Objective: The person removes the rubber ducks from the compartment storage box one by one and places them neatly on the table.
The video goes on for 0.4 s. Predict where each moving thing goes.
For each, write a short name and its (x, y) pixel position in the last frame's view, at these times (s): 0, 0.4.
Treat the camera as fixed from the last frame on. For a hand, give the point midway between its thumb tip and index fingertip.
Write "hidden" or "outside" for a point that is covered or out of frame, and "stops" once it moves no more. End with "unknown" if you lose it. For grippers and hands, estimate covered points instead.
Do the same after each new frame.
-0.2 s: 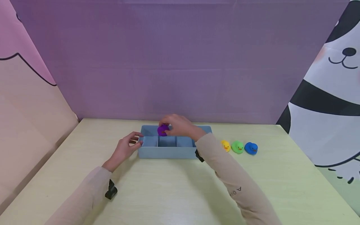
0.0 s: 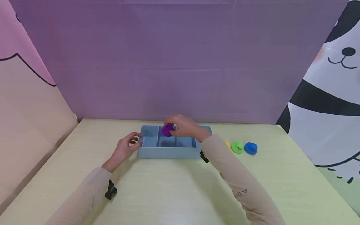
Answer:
purple rubber duck: (168, 130) (179, 129)
right hand: (174, 130) (185, 129)

